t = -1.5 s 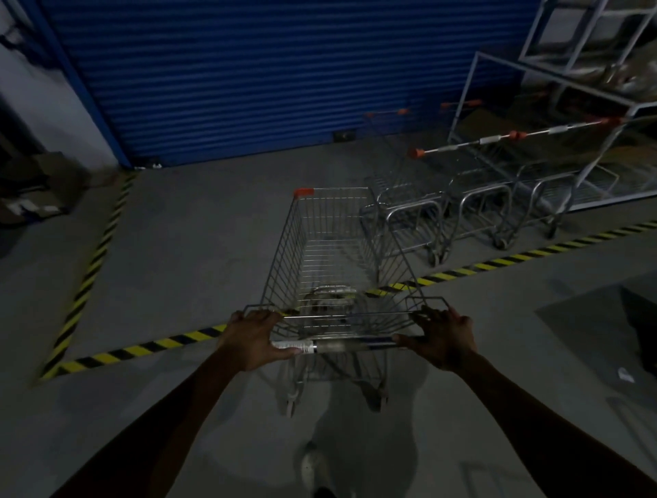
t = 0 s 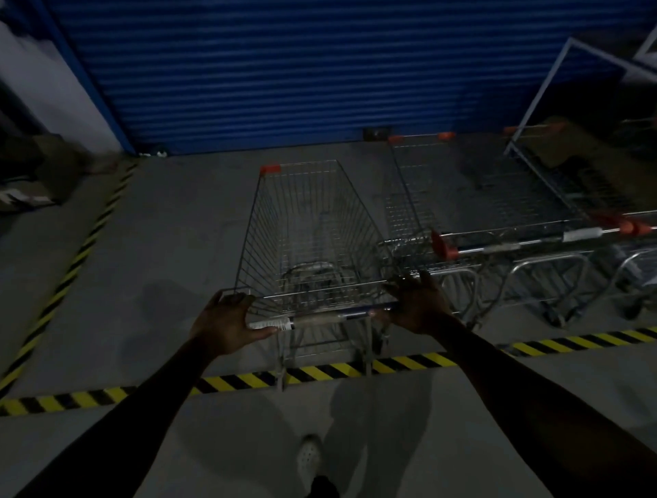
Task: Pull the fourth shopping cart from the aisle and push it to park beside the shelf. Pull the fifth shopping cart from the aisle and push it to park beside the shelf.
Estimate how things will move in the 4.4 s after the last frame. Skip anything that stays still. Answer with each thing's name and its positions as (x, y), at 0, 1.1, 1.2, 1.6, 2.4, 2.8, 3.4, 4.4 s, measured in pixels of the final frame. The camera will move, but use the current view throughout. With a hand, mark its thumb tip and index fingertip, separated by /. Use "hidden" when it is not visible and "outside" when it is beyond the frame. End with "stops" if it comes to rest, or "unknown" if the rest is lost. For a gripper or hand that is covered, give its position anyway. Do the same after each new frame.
wire shopping cart with red trim: (316, 257) (322, 215) (323, 215) (321, 217) (326, 221) (310, 253) (310, 253) hidden
left hand: (277, 329)/(256, 294) (287, 275)/(269, 253) (287, 275)/(270, 254) (287, 275)/(269, 254) (288, 279)/(275, 276) (285, 258)/(296, 264) (502, 459)/outside unknown
right hand: (372, 310)/(384, 291) (373, 265)/(383, 249) (374, 266)/(383, 246) (373, 266)/(382, 251) (375, 287)/(389, 260) (379, 284)/(379, 275) unknown

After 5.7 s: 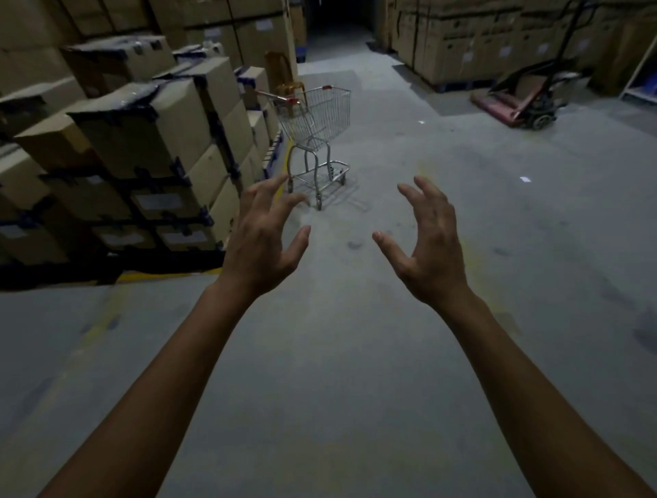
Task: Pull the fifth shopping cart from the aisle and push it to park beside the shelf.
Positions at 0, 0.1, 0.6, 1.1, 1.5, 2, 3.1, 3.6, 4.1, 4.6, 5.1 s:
wire shopping cart with one red corner: (316, 125) (316, 125) (316, 125) (316, 125) (316, 125) (316, 125) (319, 128) (328, 127) (347, 125) (385, 130) (423, 134)
left hand: (307, 223)/(297, 196) (310, 200)/(299, 173) (294, 121)/(286, 105) (285, 91)/(279, 79) (277, 71)/(272, 63) (256, 70)/(253, 68) (270, 93)/(266, 98) (271, 94)/(268, 93) (289, 91)/(289, 93) (328, 84)/(331, 92) (369, 82)/(374, 90)
right hand: (378, 229)/(400, 189) (374, 206)/(392, 171) (321, 117)/(331, 95) (310, 87)/(318, 73) (298, 70)/(303, 62) (273, 73)/(279, 67) (278, 97)/(287, 105) (279, 93)/(292, 107) (298, 95)/(305, 102) (337, 93)/(344, 101) (370, 91)/(380, 100)

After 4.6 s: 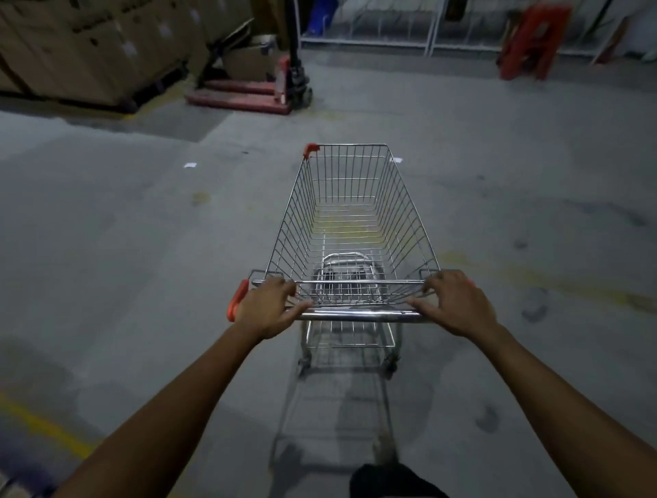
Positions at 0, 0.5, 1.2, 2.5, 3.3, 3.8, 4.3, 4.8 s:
wire shopping cart with one red corner: (347, 238) (406, 200) (468, 160) (630, 124) outside outside outside outside
left hand: (312, 297)/(292, 297) (372, 195)/(355, 199) (435, 123)/(421, 130) (604, 53)/(587, 71) outside outside outside outside
right hand: (408, 300)/(425, 296) (449, 220)/(461, 219) (497, 154)/(507, 159) (641, 98)/(652, 108) outside outside outside outside

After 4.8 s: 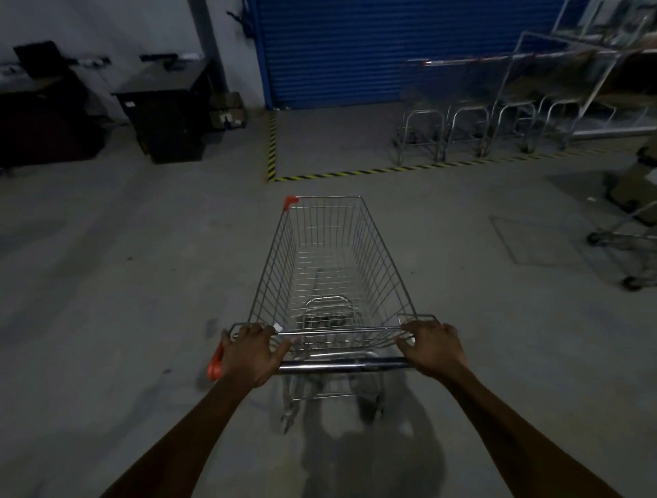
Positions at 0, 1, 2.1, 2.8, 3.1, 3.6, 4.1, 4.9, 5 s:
wire shopping cart with one red corner: (328, 287) (380, 128) (388, 71) (389, 54) (391, 50) (389, 44) stops
left hand: (290, 338)/(275, 331) (371, 172)/(361, 170) (379, 108)/(368, 107) (382, 84)/(373, 86) (385, 77)/(375, 80) (384, 69)/(374, 72) (382, 66)/(374, 65) stops
right hand: (397, 338)/(403, 327) (414, 174)/(422, 174) (408, 97)/(410, 105) (405, 80)/(408, 89) (405, 78)/(409, 85) (404, 66)/(405, 75) (401, 59)/(401, 66) stops

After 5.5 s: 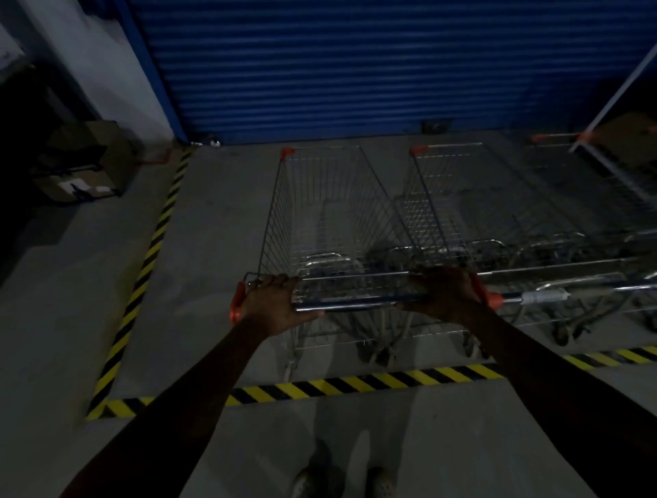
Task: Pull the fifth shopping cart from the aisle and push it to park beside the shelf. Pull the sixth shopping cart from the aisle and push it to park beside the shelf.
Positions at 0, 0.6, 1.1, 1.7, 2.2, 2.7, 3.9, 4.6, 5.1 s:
wire shopping cart with one red corner: (334, 234) (341, 235) (343, 243) (403, 345) stops
left hand: (321, 311)/(299, 274) (323, 314)/(302, 284) (318, 326)/(303, 308) outside/(527, 431) unknown
right hand: (399, 291)/(409, 273) (406, 315)/(436, 282) (425, 373)/(448, 325) outside unknown

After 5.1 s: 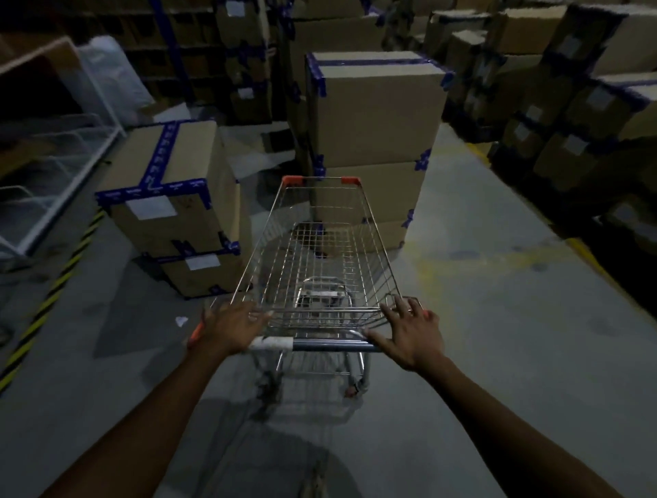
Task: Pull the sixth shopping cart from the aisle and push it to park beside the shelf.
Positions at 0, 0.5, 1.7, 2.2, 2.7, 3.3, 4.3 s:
wire shopping cart with two red corners: (320, 269) (312, 271) (324, 367) (343, 416) outside outside outside
left hand: (272, 317)/(264, 307) (299, 337)/(275, 330) outside outside outside outside unknown
right hand: (367, 327)/(384, 301) (398, 333)/(401, 307) (538, 464)/(498, 408) (606, 487)/(544, 431) outside/(616, 495) outside outside

